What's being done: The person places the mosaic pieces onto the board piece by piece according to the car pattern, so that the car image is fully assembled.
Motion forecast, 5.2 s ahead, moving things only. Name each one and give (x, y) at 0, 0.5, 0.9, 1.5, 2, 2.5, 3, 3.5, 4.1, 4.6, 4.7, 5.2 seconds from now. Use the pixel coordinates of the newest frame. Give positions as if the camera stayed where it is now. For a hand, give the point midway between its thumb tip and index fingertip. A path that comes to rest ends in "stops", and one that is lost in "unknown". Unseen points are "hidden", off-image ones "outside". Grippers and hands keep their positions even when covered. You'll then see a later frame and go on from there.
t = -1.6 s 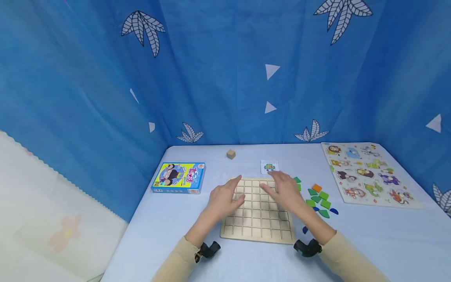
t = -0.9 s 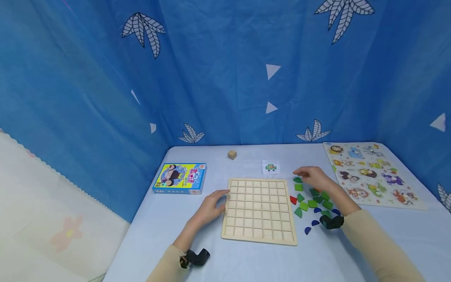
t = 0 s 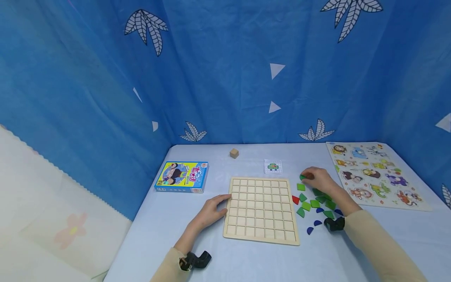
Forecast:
dark green quarter-circle tile: (302, 177) (302, 178) (289, 172) (252, 189) (250, 196) stops
light green square tile: (301, 187) (301, 187) (301, 187) (301, 187) (301, 187) (301, 187) (301, 187) (301, 187) (301, 187) (289, 183) (283, 183) (264, 191)
right hand: (303, 179) (304, 178) (292, 173) (254, 191) (250, 196) (250, 197) (263, 186) (302, 182) (304, 187) (291, 184) (286, 184) (266, 192)

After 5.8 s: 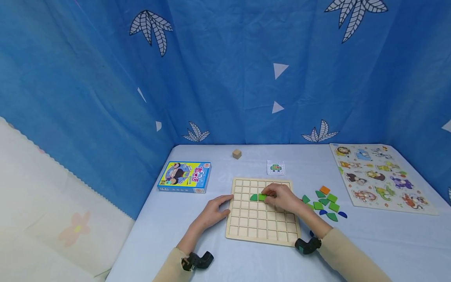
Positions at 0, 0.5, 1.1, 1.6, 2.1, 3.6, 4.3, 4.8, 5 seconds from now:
dark green quarter-circle tile: (320, 194) (320, 194) (320, 194) (319, 195) (320, 192) (270, 198) stops
right hand: (263, 199) (262, 200) (301, 187) (321, 195) (319, 193) (267, 200) (278, 195) (308, 202) (306, 202)

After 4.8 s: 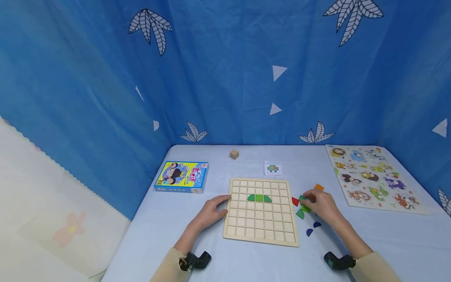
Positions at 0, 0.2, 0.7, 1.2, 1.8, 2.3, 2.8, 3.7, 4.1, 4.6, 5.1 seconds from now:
dark green quarter-circle tile: (302, 198) (302, 199) (302, 198) (302, 198) (287, 187) (244, 198) (241, 203) stops
right hand: (304, 201) (303, 202) (303, 201) (302, 198) (289, 189) (243, 199) (241, 206) (242, 205) (289, 191) (330, 198) (335, 199)

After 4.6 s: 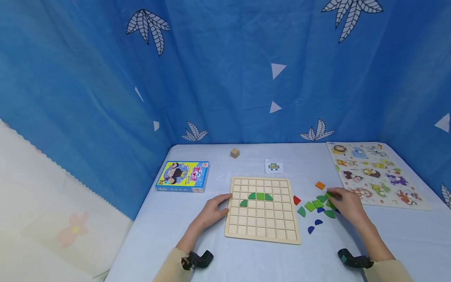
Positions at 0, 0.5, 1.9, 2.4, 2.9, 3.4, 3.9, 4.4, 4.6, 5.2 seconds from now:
light green square tile: (329, 195) (332, 195) (253, 196) (252, 203) stops
orange square tile: (320, 185) (320, 185) (320, 185) (320, 185) (320, 185) (320, 185) (320, 185) (320, 185) (319, 184) (268, 198)
right hand: (331, 196) (337, 197) (254, 198) (252, 204) (252, 206) (283, 183) (320, 180) (324, 186) (323, 185) (268, 200)

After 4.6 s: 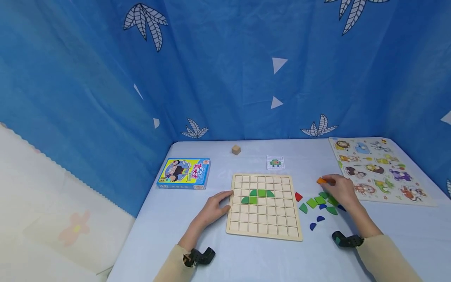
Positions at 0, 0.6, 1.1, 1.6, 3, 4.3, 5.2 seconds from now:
orange square tile: (321, 181) (269, 195) (263, 201) stops
red quarter-circle tile: (298, 197) (298, 197) (298, 197) (298, 197) (300, 192) (271, 200) (271, 202)
right hand: (325, 182) (269, 197) (263, 203) (262, 204) (301, 194) (268, 203) (274, 197)

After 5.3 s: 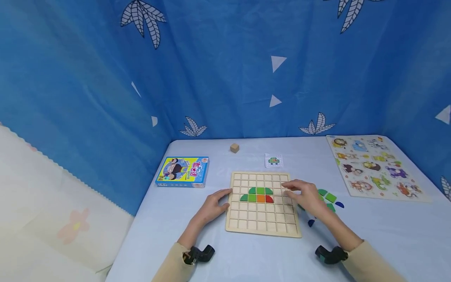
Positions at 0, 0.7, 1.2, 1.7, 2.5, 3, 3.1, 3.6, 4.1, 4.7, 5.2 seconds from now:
dark green quarter-circle tile: hidden (301, 203) (278, 198) stops
dark green quarter-circle tile: (322, 192) (322, 192) (322, 192) (322, 192) (320, 190) (319, 187) (318, 186) (305, 183) (242, 204) stops
right hand: (284, 192) (299, 203) (276, 200) (275, 201) (323, 192) (316, 188) (315, 188) (303, 185) (241, 208) (240, 209) (279, 192)

